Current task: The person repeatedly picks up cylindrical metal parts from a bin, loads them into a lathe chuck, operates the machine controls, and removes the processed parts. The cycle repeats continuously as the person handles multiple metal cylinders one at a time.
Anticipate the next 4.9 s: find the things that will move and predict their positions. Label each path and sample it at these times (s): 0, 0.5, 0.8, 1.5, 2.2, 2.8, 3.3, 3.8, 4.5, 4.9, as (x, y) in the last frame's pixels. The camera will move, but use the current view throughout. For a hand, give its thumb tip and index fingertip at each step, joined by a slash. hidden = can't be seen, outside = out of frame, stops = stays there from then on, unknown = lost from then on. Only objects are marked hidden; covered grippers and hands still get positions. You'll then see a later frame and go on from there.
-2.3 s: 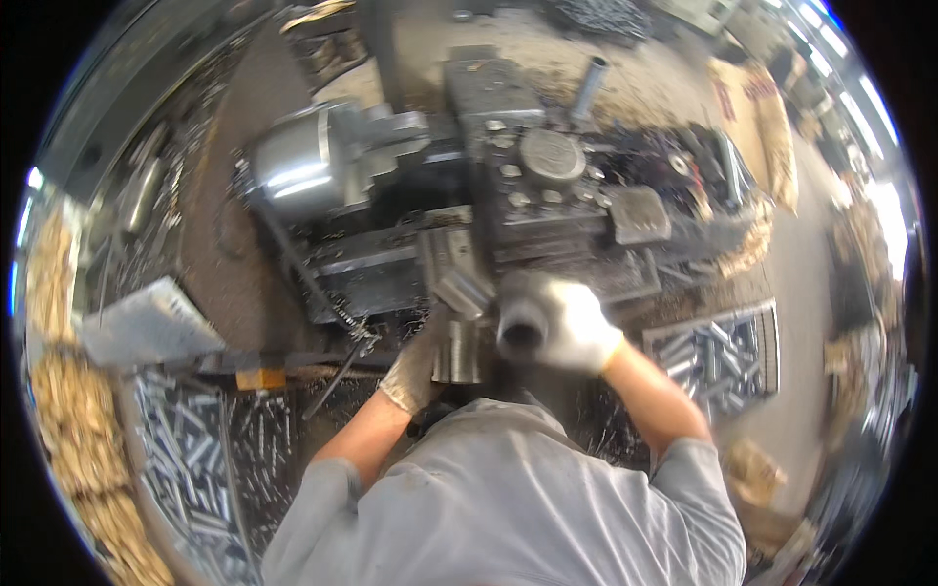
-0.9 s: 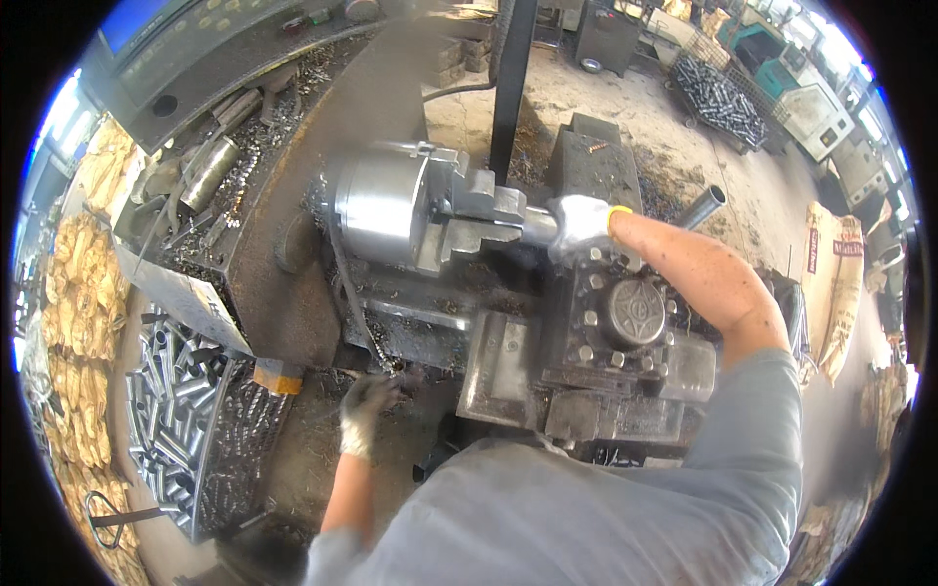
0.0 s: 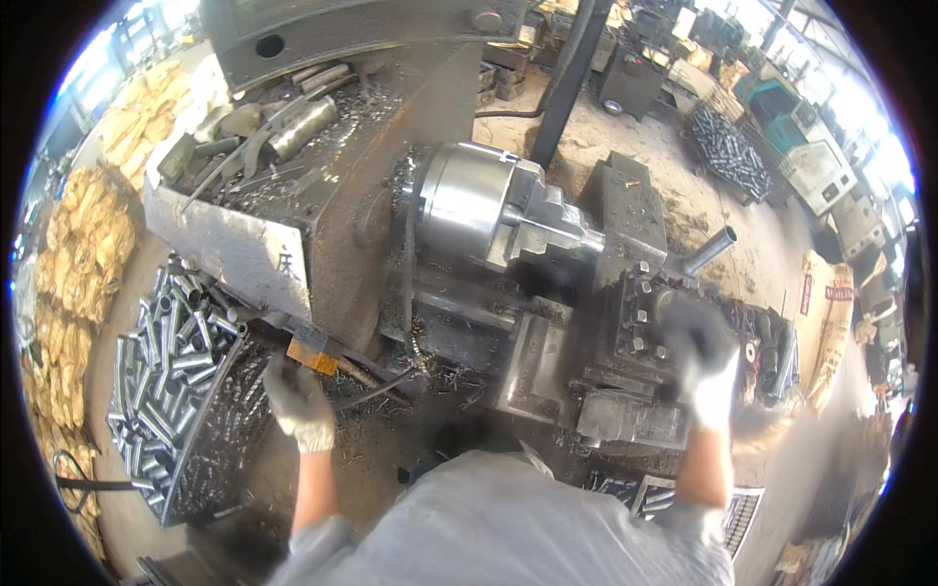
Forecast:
flared steel tube: hidden hidden hidden hidden hidden (188, 405) outside outside outside outside
flared steel tube: hidden hidden hidden hidden hidden hidden (190, 420) outside hidden hidden
left hand: (298, 365)/(278, 352) (430, 67)/(422, 12) (440, 398)/(435, 391) outside outside (213, 473)/(221, 471) (293, 584)/outside outside outside outside
right hand: (678, 330)/(669, 309) (567, 431)/(563, 412) (508, 439)/(497, 421) (368, 557)/(358, 547) (220, 443)/(219, 426) (218, 419)/(223, 409) (209, 418)/(209, 401) outside unknown

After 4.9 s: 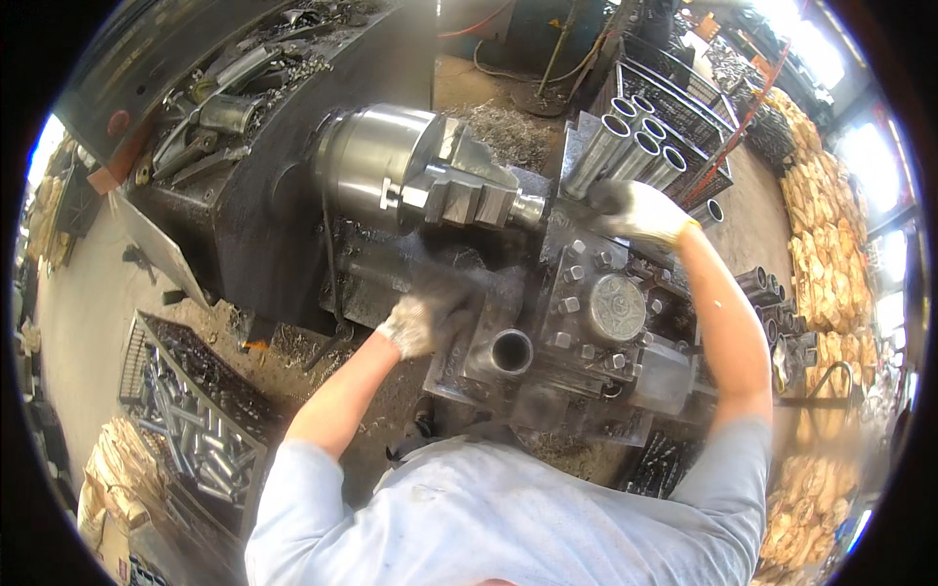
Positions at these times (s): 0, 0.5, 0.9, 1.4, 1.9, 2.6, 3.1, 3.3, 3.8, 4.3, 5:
flared steel tube: (501, 353) (501, 353) (501, 353) (501, 353) (501, 353) (501, 353) (410, 331) (383, 343) (480, 311) (531, 213) (528, 208)
flared steel tube: (528, 209) (528, 209) (525, 205) (584, 200) (427, 406) (579, 415) (567, 424) stops
steel split sleeve half: hidden hidden hidden (586, 210) (435, 391) (436, 379) (393, 328) (373, 336) (504, 334) hidden hidden
steel split sleeve half: hidden hidden hidden (587, 193) (455, 388) (459, 384) (460, 362) (460, 354) (520, 290) hidden hidden
left hand: (462, 308)/(467, 277) (420, 206)/(407, 140) (416, 192)/(432, 120) (422, 167)/(416, 107) (446, 373)/(450, 358) (479, 384)/(460, 327) (374, 275)/(419, 282) (346, 283)/(404, 298) (490, 289)/(496, 269) (312, 362)/(319, 359) (233, 353)/(243, 361)
right hand: (602, 223)/(600, 196) (594, 180)/(591, 177) (532, 239)/(541, 234) (614, 231)/(623, 200) (436, 427)/(444, 394) (541, 418)/(553, 407) (450, 391)/(460, 373) (456, 369)/(466, 358) (493, 350)/(514, 259) (542, 248)/(545, 210) (541, 233)/(545, 184)

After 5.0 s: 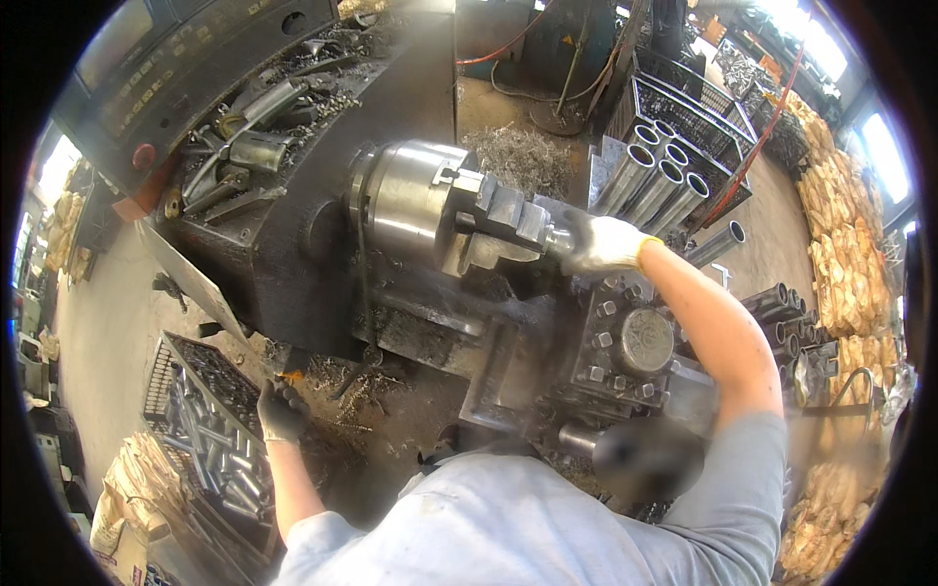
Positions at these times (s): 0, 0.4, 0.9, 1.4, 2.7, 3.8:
flared steel tube: (594, 444) (594, 444) (594, 444) (594, 444) outside outside
left hand: (265, 378)/(276, 385) (269, 368)/(281, 377) (218, 129)/(194, 94) (418, 476)/(414, 466) outside outside
right hand: (571, 262)/(572, 211) (731, 322)/(739, 297) (702, 445)/(714, 427) (622, 456)/(644, 416) outside unknown

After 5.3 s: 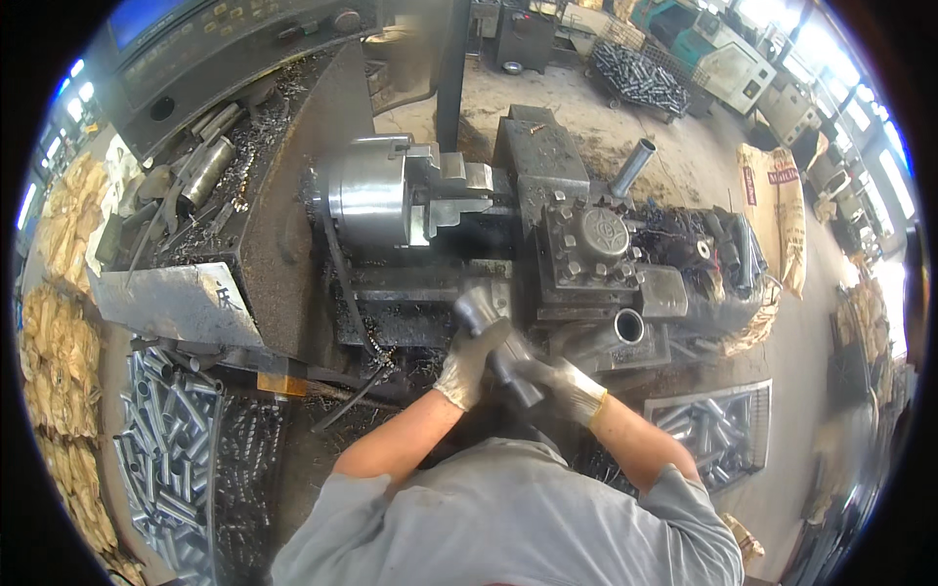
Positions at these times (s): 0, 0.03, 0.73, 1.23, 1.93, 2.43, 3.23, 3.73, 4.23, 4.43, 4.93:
flared steel tube: (500, 347) (497, 351) (715, 438) hidden hidden hidden hidden hidden hidden hidden hidden
flared steel tube: (610, 333) (610, 333) (610, 333) (570, 382) (498, 324) (529, 170) (507, 195) (504, 191) (513, 197) (499, 187) (509, 192)
steel split sleeve half: (490, 346) (488, 348) (470, 370) (495, 397) (482, 311) (528, 179) hidden hidden hidden hidden hidden
steel split sleeve half: (509, 343) (509, 346) (510, 335) (510, 335) (507, 307) (524, 164) hidden hidden hidden hidden hidden
left hand: (507, 326)/(499, 310) (504, 327)/(495, 317) (462, 329)/(488, 344) (489, 358)/(508, 365) (472, 297)/(488, 285) (443, 278)/(437, 262) (273, 416)/(289, 411) (265, 413)/(279, 408) (276, 415)/(295, 421) (269, 411)/(289, 416) (273, 407)/(281, 402)
right hand: (514, 366)/(501, 365) (510, 362)/(497, 369) (693, 447)/(695, 452) (546, 377)/(545, 337) (479, 337)/(487, 320) (562, 174)/(543, 150) (514, 214)/(516, 197) (517, 217)/(526, 209) (532, 220)/(540, 212) (509, 217)/(513, 209) (514, 199)/(517, 174)

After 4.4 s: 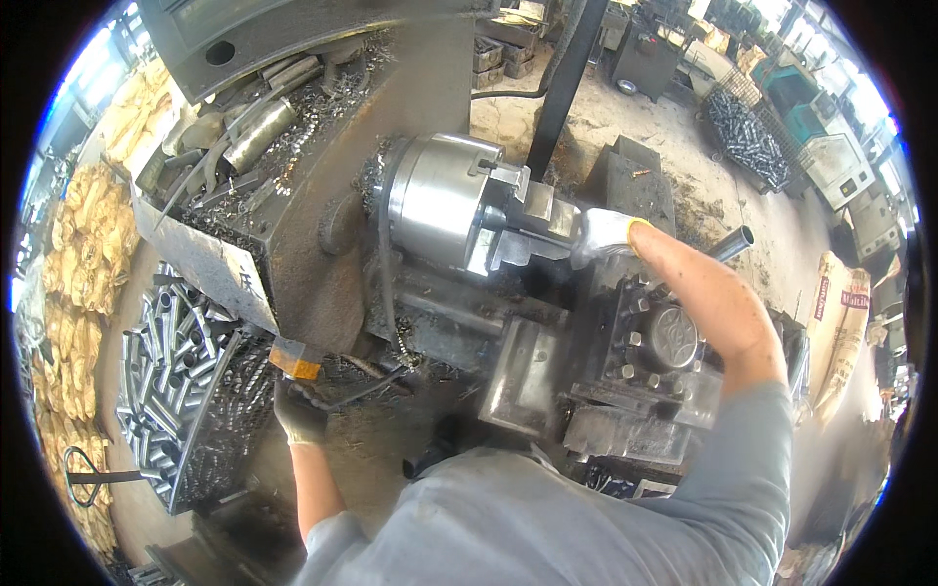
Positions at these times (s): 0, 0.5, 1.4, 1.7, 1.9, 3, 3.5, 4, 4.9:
flared steel tube: (582, 230) (591, 243) (591, 254) hidden hidden hidden hidden hidden hidden
left hand: (276, 375)/(294, 387) (282, 371)/(292, 367) (458, 292)/(456, 264) (375, 584)/(374, 581) outside outside unknown
right hand: (582, 266)/(589, 256) (594, 252)/(605, 224) (514, 465)/(509, 443) (412, 516)/(400, 501) (368, 570)/(354, 560) unknown

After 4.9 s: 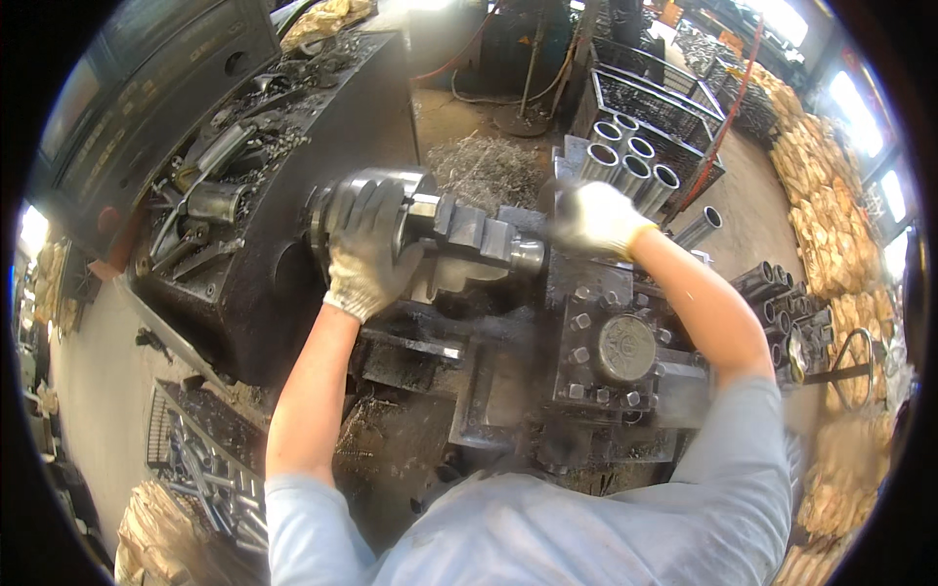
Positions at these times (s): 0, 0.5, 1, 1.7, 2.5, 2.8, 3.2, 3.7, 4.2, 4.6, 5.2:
flared steel tube: (526, 255) (522, 251) (517, 246) (605, 252) (482, 471) (598, 447) (582, 455) stops
flared steel tube: (654, 192) (647, 196) (448, 305) (512, 387) (517, 361) (517, 361) (473, 351) (411, 399) (483, 344) (527, 250) (524, 244)
steel split sleeve half: hidden hidden hidden (616, 255) (434, 441) (454, 419) (446, 359) (394, 403) (530, 370) hidden hidden
steel split sleeve half: hidden hidden hidden (623, 232) (463, 404) (477, 410) (474, 416) (455, 404) (538, 319) hidden hidden
left hand: (413, 248)/(398, 185) (588, 277)/(569, 192) (490, 306)/(469, 291) (514, 427)/(491, 377) (413, 402)/(447, 408) (487, 434)/(459, 379) (469, 349)/(449, 315) (349, 359)/(414, 349) (460, 304)/(452, 295) (332, 409)/(336, 404) (257, 409)/(268, 420)
right hand: (555, 232)/(560, 197) (640, 216)/(656, 196) (526, 267)/(527, 243) (637, 284)/(651, 236) (480, 497)/(479, 457) (560, 444)/(571, 427) (494, 476)/(501, 453) (462, 413)/(478, 396) (533, 387)/(523, 285) (542, 283)/(540, 247) (516, 267)/(516, 233)

